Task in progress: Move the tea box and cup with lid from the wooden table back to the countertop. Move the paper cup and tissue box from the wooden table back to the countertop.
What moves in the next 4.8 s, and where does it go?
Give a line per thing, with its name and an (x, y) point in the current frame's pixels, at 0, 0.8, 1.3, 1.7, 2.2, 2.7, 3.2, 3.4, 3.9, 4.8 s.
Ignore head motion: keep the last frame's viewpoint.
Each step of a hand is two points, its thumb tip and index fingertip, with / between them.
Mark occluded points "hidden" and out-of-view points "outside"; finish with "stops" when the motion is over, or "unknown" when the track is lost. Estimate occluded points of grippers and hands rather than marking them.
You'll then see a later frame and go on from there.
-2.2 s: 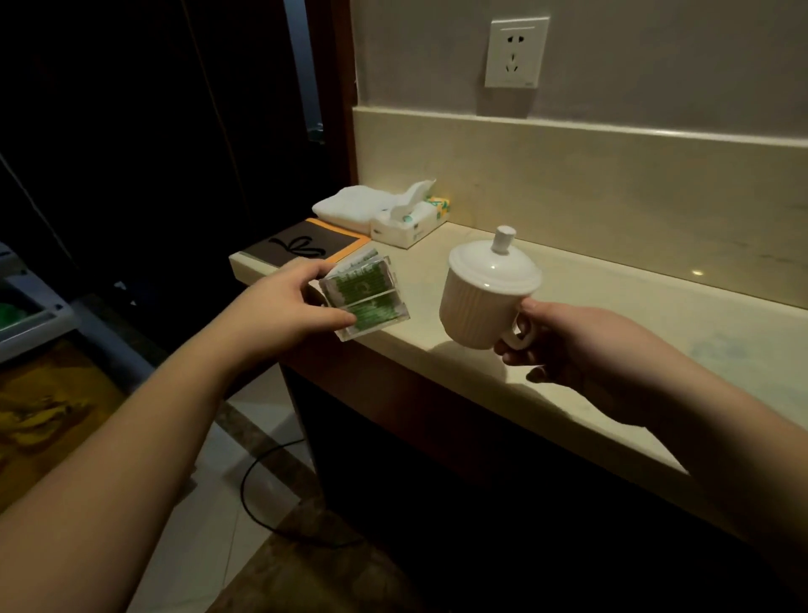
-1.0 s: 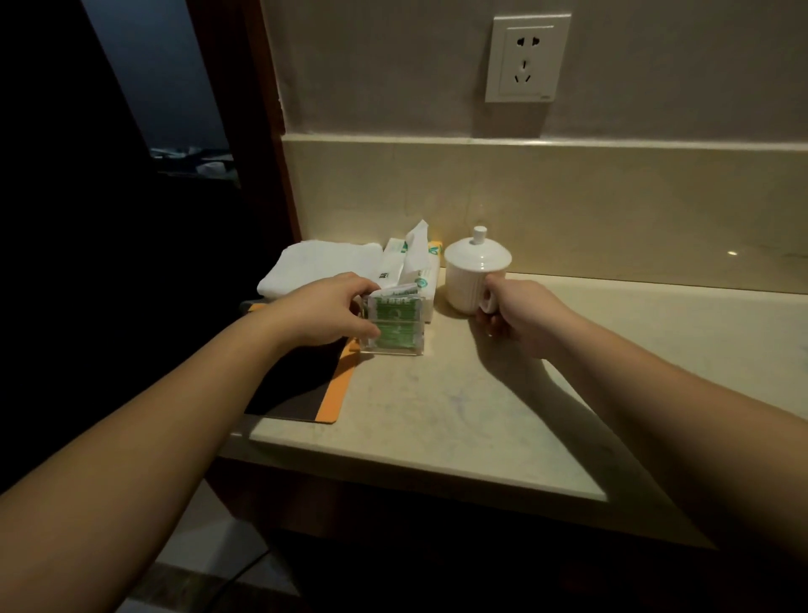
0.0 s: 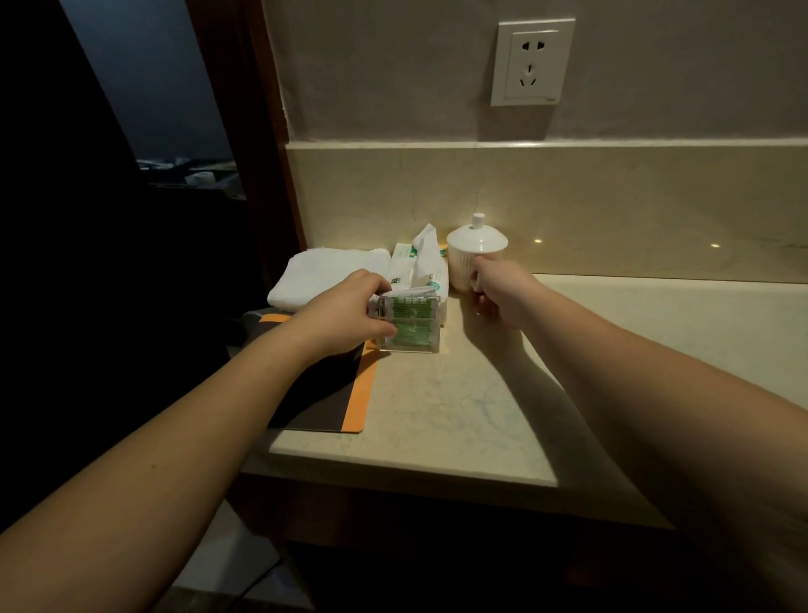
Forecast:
left hand: (398, 324)/(392, 291) (537, 305)/(532, 291) outside outside unknown
right hand: (480, 270)/(476, 286) (634, 330)/(631, 334) outside unknown

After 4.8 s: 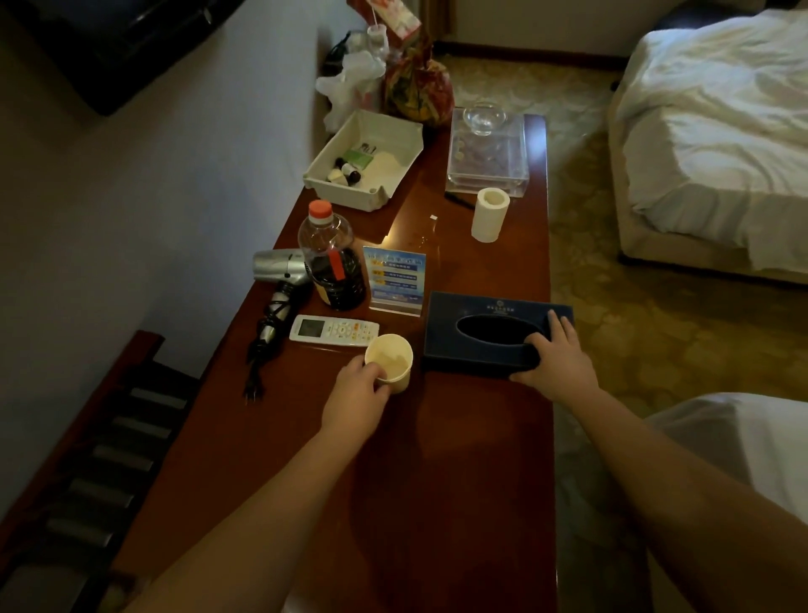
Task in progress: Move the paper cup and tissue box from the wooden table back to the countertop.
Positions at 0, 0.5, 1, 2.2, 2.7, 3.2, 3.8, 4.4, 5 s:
white paper cup: (390, 361) (319, 450) outside hidden hidden hidden hidden hidden hidden
dark blue tissue box: (495, 335) (466, 409) (317, 523) hidden hidden hidden hidden hidden hidden
left hand: (386, 381)/(385, 372) (318, 478)/(315, 471) outside unknown
right hand: (509, 375)/(524, 343) (480, 460)/(496, 421) (353, 583)/(359, 520) unknown

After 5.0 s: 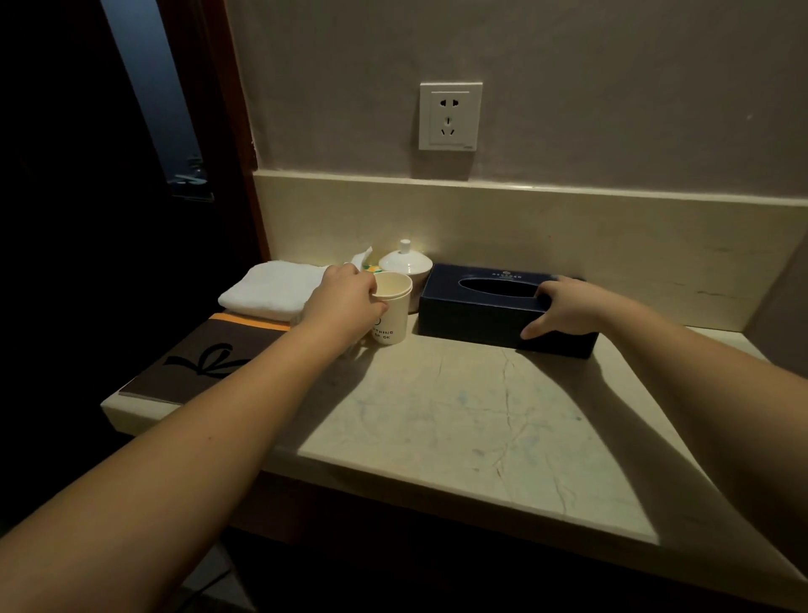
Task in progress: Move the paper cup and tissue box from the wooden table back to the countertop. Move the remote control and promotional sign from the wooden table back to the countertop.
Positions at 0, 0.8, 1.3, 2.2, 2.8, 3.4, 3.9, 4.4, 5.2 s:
left hand: (384, 294)/(374, 285) (461, 296)/(450, 293) outside unknown
right hand: (517, 331)/(534, 301) (545, 319)/(563, 293) outside unknown

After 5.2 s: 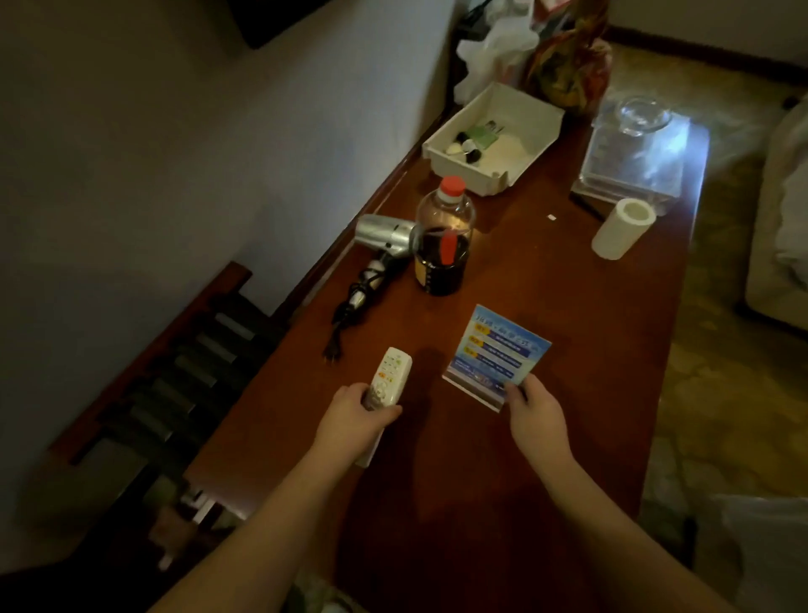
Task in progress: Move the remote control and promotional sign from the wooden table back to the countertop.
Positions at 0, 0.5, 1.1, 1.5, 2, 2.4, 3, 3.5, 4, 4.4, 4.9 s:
white remote control: (384, 394) (191, 539) hidden hidden hidden hidden hidden hidden hidden hidden hidden
blue promotional sign: (495, 356) (321, 452) outside hidden hidden hidden hidden hidden hidden hidden hidden
left hand: (400, 404)/(369, 381) (209, 533)/(188, 507) unknown
right hand: (508, 382)/(499, 380) (356, 465)/(346, 461) outside unknown

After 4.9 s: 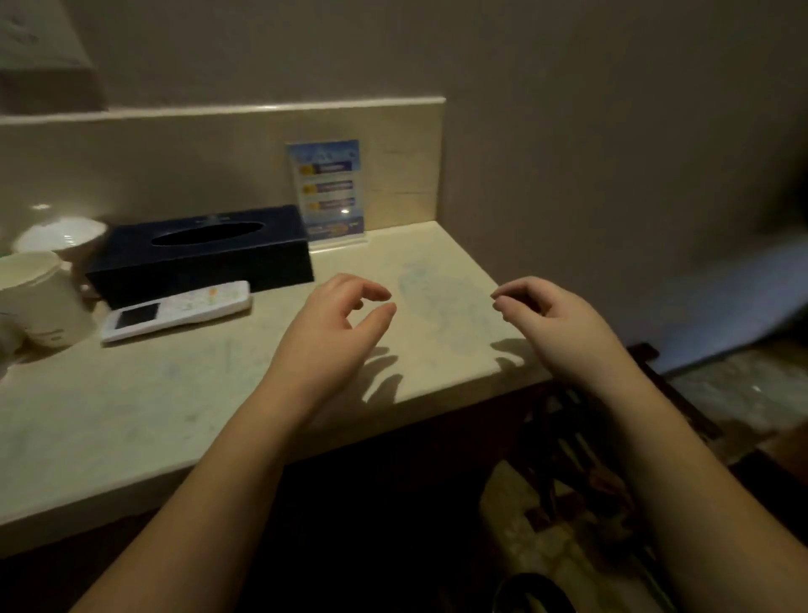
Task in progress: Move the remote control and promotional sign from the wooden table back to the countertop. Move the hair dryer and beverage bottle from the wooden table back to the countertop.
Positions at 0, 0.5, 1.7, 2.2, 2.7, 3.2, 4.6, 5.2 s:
silver hair dryer with black cord: hidden outside outside outside outside outside (772, 461) (490, 294)
red-capped bottle of dark beverage: hidden outside outside outside outside outside (790, 461) (587, 304)
left hand: (395, 296)/(399, 288) (748, 432)/(746, 431) outside outside outside outside outside/(788, 538) (505, 407)/(475, 398)
right hand: (498, 297)/(487, 295) outside/(793, 489) outside outside outside outside outside (724, 247)/(712, 268)

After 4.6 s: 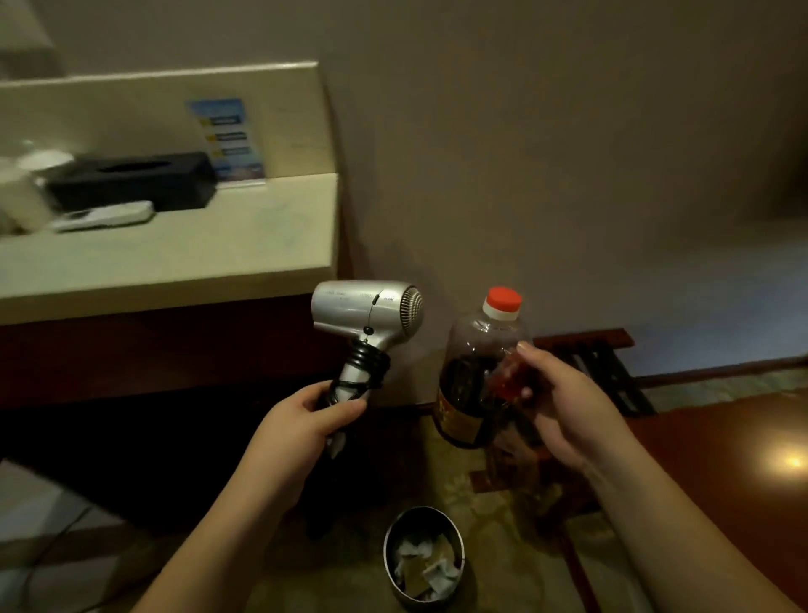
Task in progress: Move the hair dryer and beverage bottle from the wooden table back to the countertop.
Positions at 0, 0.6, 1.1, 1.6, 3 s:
silver hair dryer with black cord: (367, 331) (118, 174) (169, 136) (223, 150) (225, 170)
red-capped bottle of dark beverage: (480, 370) (256, 206) (243, 120) (287, 120) (287, 128)
left hand: (364, 404)/(366, 386) (120, 239)/(129, 241) (182, 171)/(185, 179) (242, 171)/(234, 182) (239, 191)/(226, 209)
right hand: (515, 345)/(495, 344) (265, 153)/(257, 167) (230, 51)/(235, 74) (285, 70)/(284, 87) (287, 84)/(291, 105)

